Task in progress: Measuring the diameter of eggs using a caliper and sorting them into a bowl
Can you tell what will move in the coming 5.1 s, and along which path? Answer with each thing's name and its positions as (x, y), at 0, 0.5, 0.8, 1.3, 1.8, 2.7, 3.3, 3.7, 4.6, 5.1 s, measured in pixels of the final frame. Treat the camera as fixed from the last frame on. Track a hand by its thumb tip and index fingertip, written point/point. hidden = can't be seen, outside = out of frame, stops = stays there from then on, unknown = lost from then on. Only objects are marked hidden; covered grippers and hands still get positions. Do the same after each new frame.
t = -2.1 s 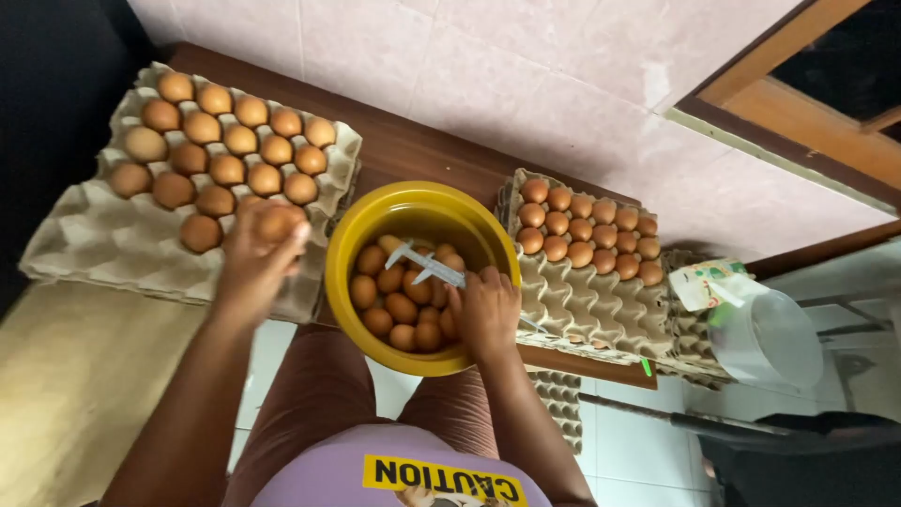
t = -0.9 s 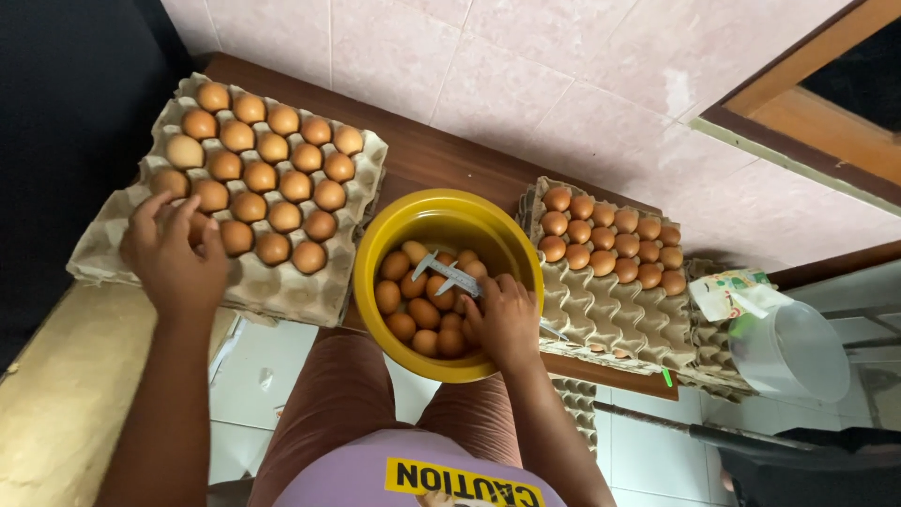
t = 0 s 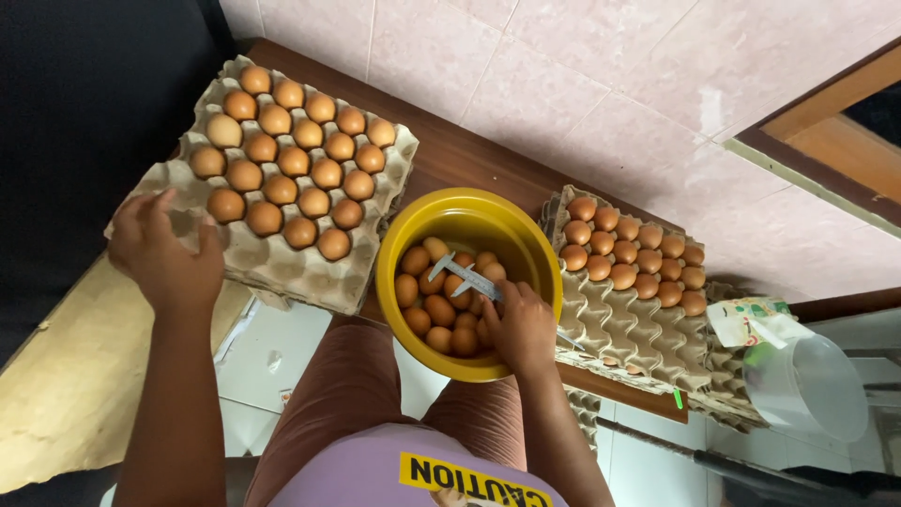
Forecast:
light blue caliper: (473, 280) (493, 255) (514, 249) (518, 245) (521, 245) (513, 251) (503, 252) stops
left hand: (205, 221)/(174, 195) (280, 210)/(266, 178) (454, 257)/(464, 237) (464, 277)/(462, 267) (472, 262)/(473, 254) (477, 221)/(480, 228) (482, 224)/(481, 229) (479, 223)/(481, 233) (475, 224)/(480, 231) (482, 230)/(475, 228)
right hand: (485, 301)/(499, 289) (503, 286)/(524, 266) (515, 277)/(536, 259) (517, 276)/(538, 257) (522, 276)/(541, 258) (512, 278)/(536, 266) (508, 280)/(528, 275) stops

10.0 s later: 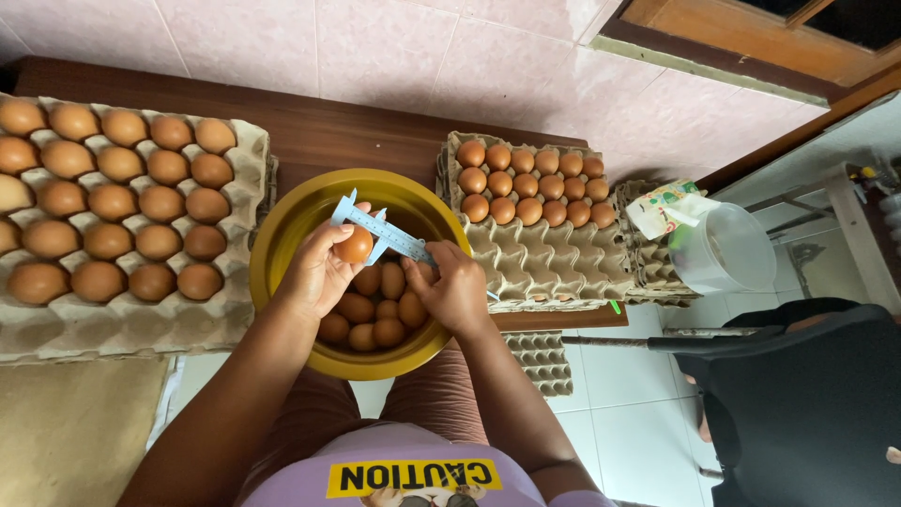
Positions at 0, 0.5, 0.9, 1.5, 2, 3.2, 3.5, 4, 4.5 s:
left hand: (354, 224)/(367, 210) (354, 223)/(365, 211) (347, 222)/(362, 204) (343, 223)/(357, 200) (343, 222)/(359, 199) (324, 207)/(354, 204) stops

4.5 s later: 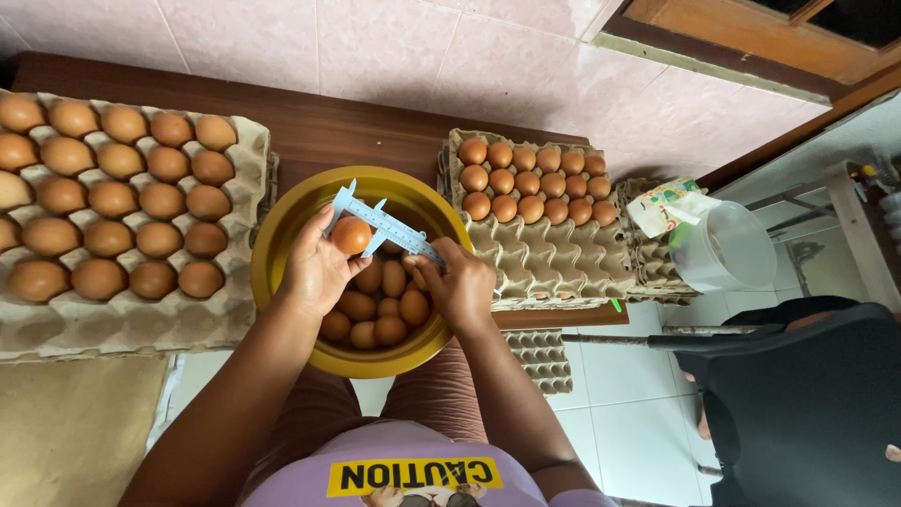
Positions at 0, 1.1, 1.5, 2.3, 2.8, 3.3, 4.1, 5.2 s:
light blue caliper: (389, 227) (401, 238) (368, 257) (378, 257) (378, 257) (408, 259) (388, 214) (396, 195)
brown egg: (351, 235) (352, 272) (135, 291) outside outside outside stops
left hand: (328, 205)/(353, 209) (369, 256)/(373, 258) (168, 301)/(138, 264) (7, 272)/outside outside outside (365, 274)/(359, 263) (350, 226)/(344, 214)
right hand: (413, 259)/(433, 251) (421, 263)/(442, 249) (367, 277)/(377, 237) (228, 385)/(198, 334) (230, 384)/(203, 334) (301, 290)/(288, 243) (424, 257)/(425, 244) (422, 238)/(431, 225)

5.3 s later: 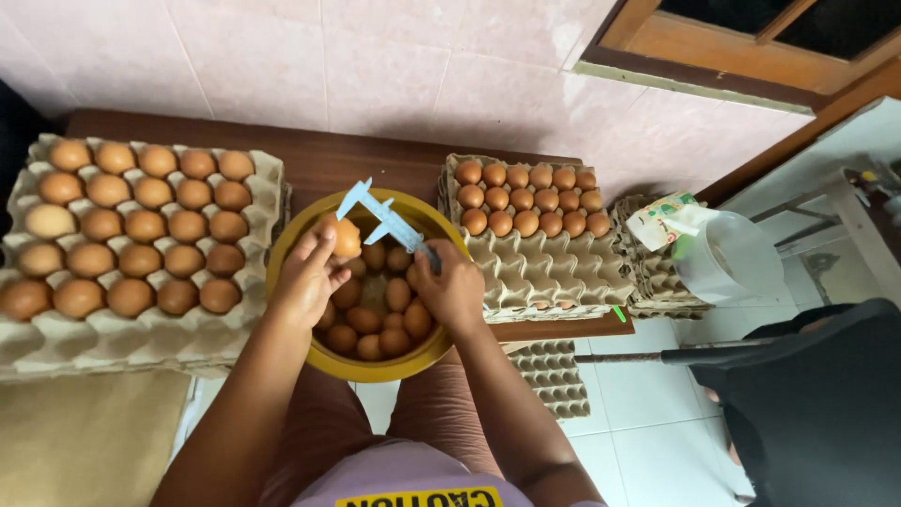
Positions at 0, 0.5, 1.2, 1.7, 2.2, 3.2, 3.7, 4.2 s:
light blue caliper: (393, 224) (389, 230) (386, 235) (382, 240) stops
left hand: (337, 230)/(341, 225) (345, 241)/(347, 220) (352, 244)/(349, 227) (350, 246)/(350, 233) (343, 242)/(344, 238) (334, 241)/(344, 236) stops
right hand: (415, 255)/(425, 246) (413, 258)/(421, 250) (400, 264)/(425, 258) (398, 270)/(419, 257) (400, 271)/(414, 257) stops

